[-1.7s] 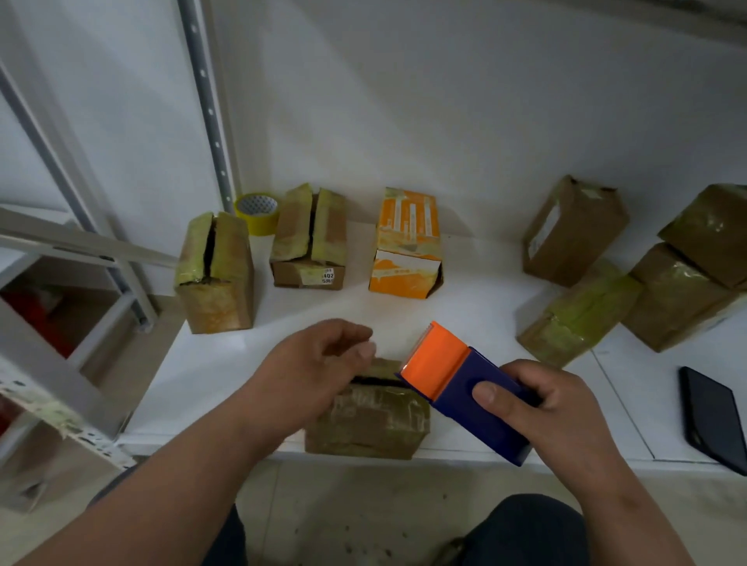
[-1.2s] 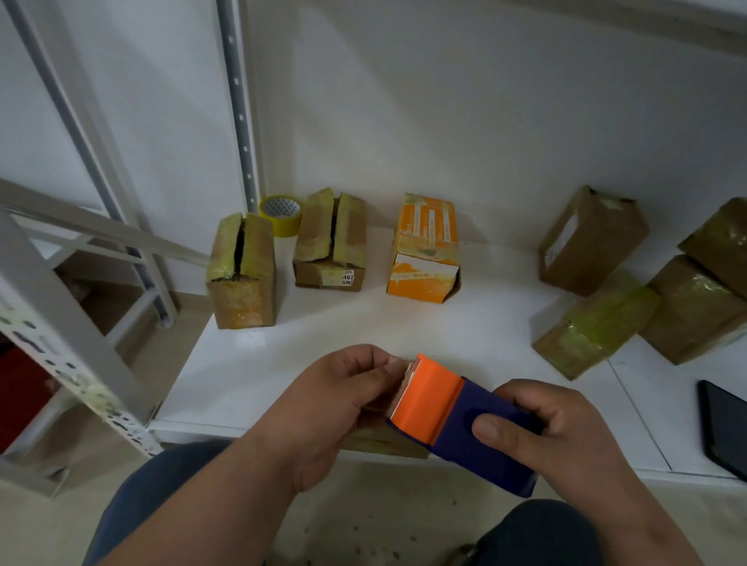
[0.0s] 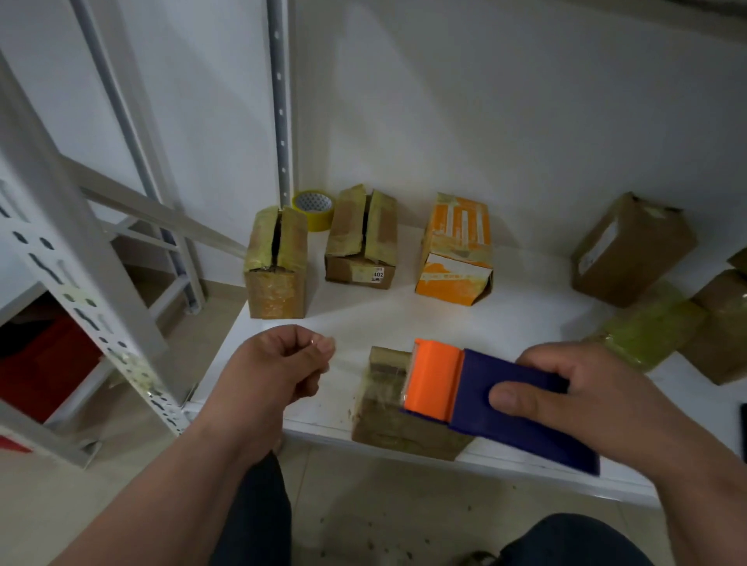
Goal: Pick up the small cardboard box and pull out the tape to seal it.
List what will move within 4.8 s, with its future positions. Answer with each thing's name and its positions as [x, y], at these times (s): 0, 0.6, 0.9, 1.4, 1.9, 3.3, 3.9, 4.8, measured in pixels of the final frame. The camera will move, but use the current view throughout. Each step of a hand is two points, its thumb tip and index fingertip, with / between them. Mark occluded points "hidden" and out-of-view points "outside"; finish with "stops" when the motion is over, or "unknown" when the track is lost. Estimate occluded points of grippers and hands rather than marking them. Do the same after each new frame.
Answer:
small taped cardboard box: [403, 411] [403, 411] [403, 411] [403, 411] [403, 411] [431, 405] [432, 403] [436, 401]
blue and orange tape dispenser: [496, 403] [490, 357] [495, 362] [491, 371] [494, 385] [597, 400] [617, 403] [550, 410]
left hand: [328, 342]/[329, 355] [354, 360]/[357, 360] [361, 367]/[360, 367] [362, 367]/[367, 380] [366, 373]/[353, 368] [426, 435]/[408, 329] [428, 433]/[407, 327] [470, 447]/[462, 350]
right hand: [501, 393]/[509, 402] [463, 329]/[488, 348] [466, 330]/[492, 355] [456, 341]/[486, 362] [449, 362]/[489, 374] [560, 378]/[585, 391] [571, 385]/[602, 393] [503, 392]/[547, 395]

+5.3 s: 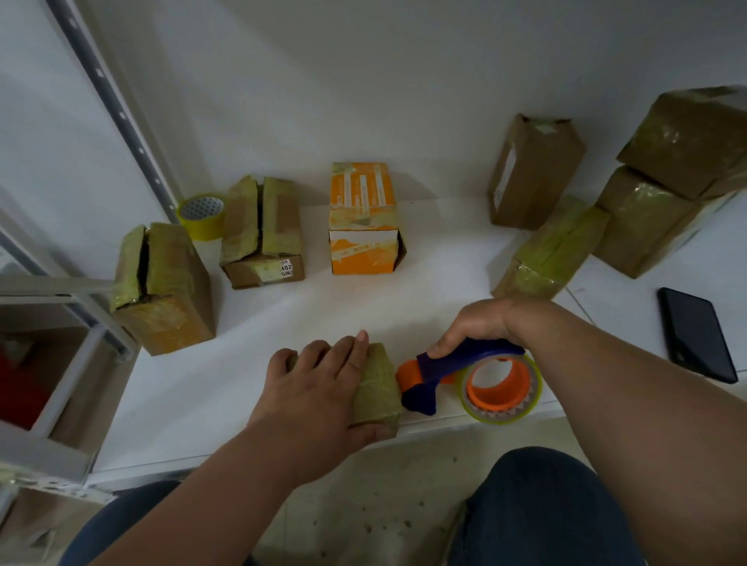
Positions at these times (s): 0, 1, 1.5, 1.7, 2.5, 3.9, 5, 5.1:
blue and orange tape dispenser: [469, 376] [462, 380] [455, 378] [444, 387] [404, 465] [480, 372] [468, 383] [468, 382]
left hand: [394, 426]/[371, 323] [339, 391]/[336, 331] [342, 329]/[338, 303] [354, 318]/[375, 325] [310, 401]/[325, 419] [296, 375]/[303, 399] [377, 387]/[349, 318] [397, 410]/[368, 330]
right hand: [426, 358]/[449, 363] [449, 348]/[469, 387] [450, 361]/[479, 394] [452, 382]/[461, 391] [406, 497]/[422, 432] [443, 360]/[475, 364] [438, 363]/[462, 370] [435, 363]/[462, 371]

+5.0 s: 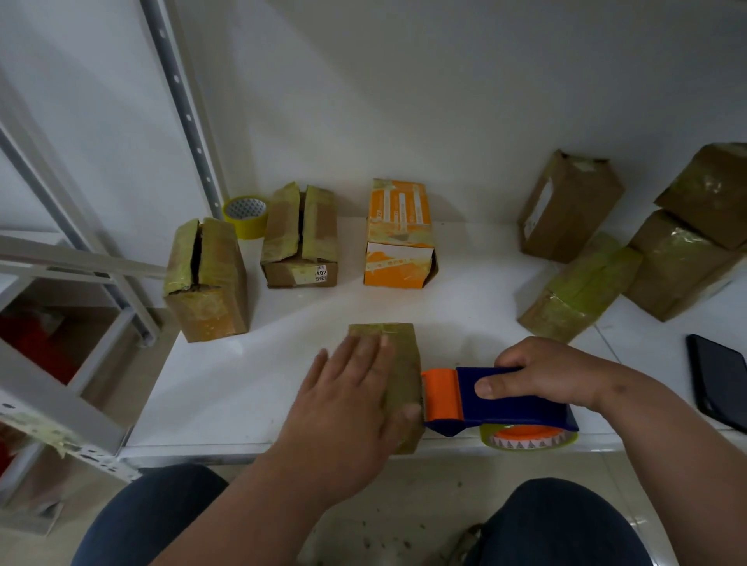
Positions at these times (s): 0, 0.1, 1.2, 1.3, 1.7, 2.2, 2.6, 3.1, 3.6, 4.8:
small taped cardboard box: [385, 389] [385, 389] [387, 385] [386, 385] [388, 383] [388, 386] [383, 389] [365, 382] [348, 370] [355, 373]
blue and orange tape dispenser: [500, 404] [499, 403] [525, 401] [526, 400] [531, 402] [504, 420] [513, 404] [530, 379] [500, 381] [460, 417]
left hand: [413, 397]/[389, 328] [429, 422]/[405, 341] [418, 428]/[404, 345] [418, 428]/[404, 345] [417, 431]/[403, 345] [418, 427]/[403, 343] [407, 435]/[404, 348] [346, 404]/[387, 366] [404, 427]/[384, 382] [377, 386]/[377, 398]
right hand: [473, 381]/[493, 392] [470, 381]/[493, 392] [525, 390]/[514, 393] [524, 390]/[512, 392] [494, 384]/[521, 391] [461, 384]/[487, 401] [476, 374]/[506, 391] [513, 352]/[531, 375] [491, 358]/[504, 378] [467, 417]/[478, 421]

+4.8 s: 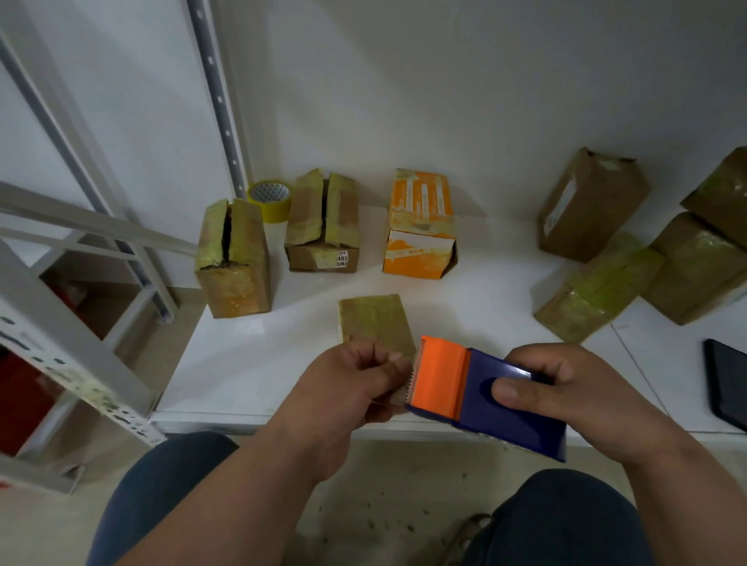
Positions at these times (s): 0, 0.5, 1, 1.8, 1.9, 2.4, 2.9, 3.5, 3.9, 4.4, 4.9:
small taped cardboard box: [378, 344] [378, 344] [378, 344] [378, 344] [378, 344] [378, 344] [387, 355] stops
blue and orange tape dispenser: [486, 394] [508, 381] [500, 336] [488, 347] [488, 351] [486, 376] [494, 379] [520, 379] [522, 374] [499, 375] [497, 389]
left hand: [402, 365]/[403, 375] [341, 356]/[345, 368] [338, 346]/[342, 358] [349, 357]/[335, 360] [345, 358]/[336, 350] [336, 351]/[335, 310] [414, 393]/[400, 316] [411, 394]/[400, 318] [414, 394]/[402, 316] [417, 392]/[402, 314] [420, 401]/[401, 316]
right hand: [496, 392]/[501, 400] [495, 371]/[508, 377] [477, 323]/[492, 330] [464, 331]/[475, 340] [459, 334]/[476, 343] [477, 360]/[477, 371] [477, 355]/[486, 370] [507, 352]/[508, 365] [503, 353]/[515, 363] [462, 351]/[491, 367] [458, 354]/[483, 372]

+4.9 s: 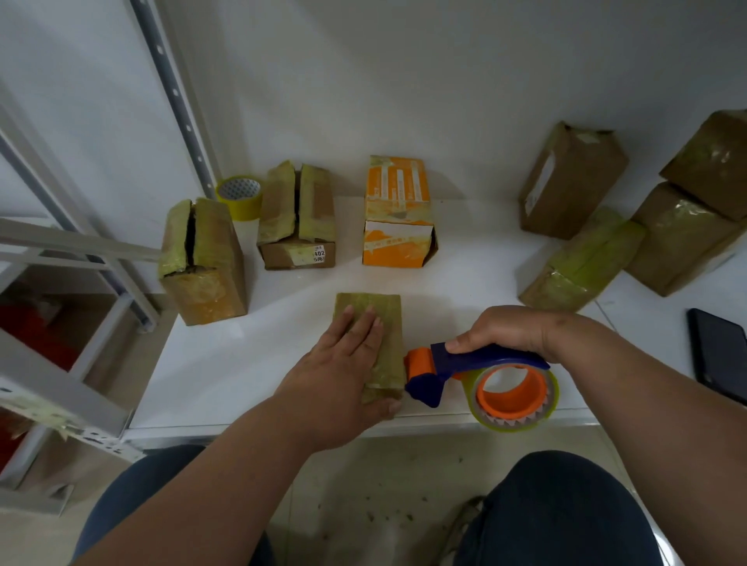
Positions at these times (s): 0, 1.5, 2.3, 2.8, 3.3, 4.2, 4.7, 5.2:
small taped cardboard box: [366, 354] [351, 355] [355, 356] [347, 355] stops
blue and orange tape dispenser: [481, 378] [491, 365] [480, 381] [463, 403] [461, 414] [479, 377] [501, 364] [492, 374]
left hand: [403, 397]/[379, 309] [288, 388]/[344, 348] [346, 377]/[377, 329] [392, 365]/[403, 367] [353, 356]/[388, 380] [304, 337]/[307, 340] [301, 337]/[302, 339] [311, 355]/[315, 358]
right hand: [440, 345]/[466, 361] [485, 342]/[498, 358] [483, 367]/[490, 379] [483, 407]/[468, 401] [478, 414]/[472, 412] [480, 378]/[494, 372] [475, 344]/[497, 356] [461, 358]/[485, 365]

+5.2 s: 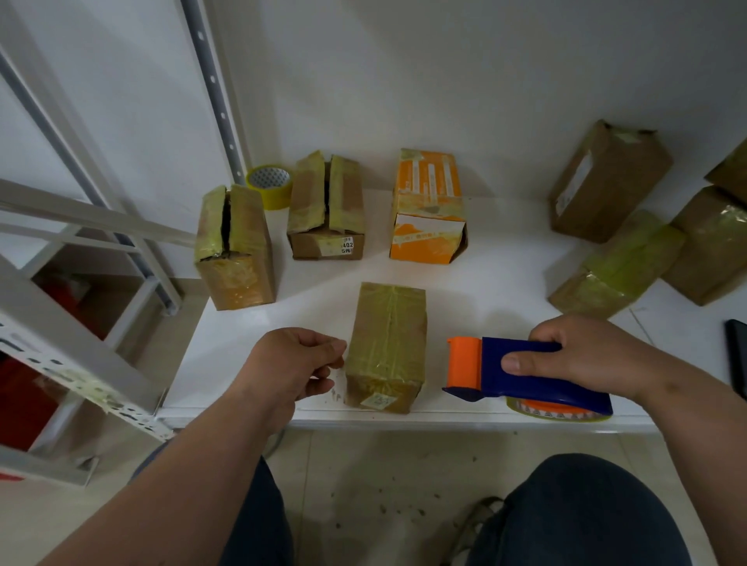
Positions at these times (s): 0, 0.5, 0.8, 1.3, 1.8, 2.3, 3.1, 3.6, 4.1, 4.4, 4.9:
small taped cardboard box: [386, 347] [386, 347] [386, 347] [393, 345] [394, 347] [394, 350] [391, 347] [380, 362] [395, 358] stops
blue and orange tape dispenser: [528, 375] [500, 373] [500, 377] [502, 375] [498, 389] [497, 388] [516, 389] [532, 357] [514, 358] [520, 366] [509, 369]
left hand: [343, 345]/[346, 349] [329, 362]/[352, 342] [365, 422]/[372, 382] [425, 378]/[382, 296] [424, 384]/[383, 299] [424, 383]/[384, 300] [434, 373]/[394, 305] [355, 342]/[406, 301] [410, 399]/[407, 320] [410, 368]/[414, 318] [434, 334]/[440, 343]
right hand: [497, 357]/[520, 365] [468, 355]/[497, 364] [471, 359]/[497, 369] [464, 353]/[495, 365] [473, 366]/[486, 383] [466, 360]/[482, 374] [482, 355]/[513, 373] [513, 324]/[535, 349] [501, 332]/[522, 353] [505, 338]/[521, 358] [532, 362]/[514, 369]

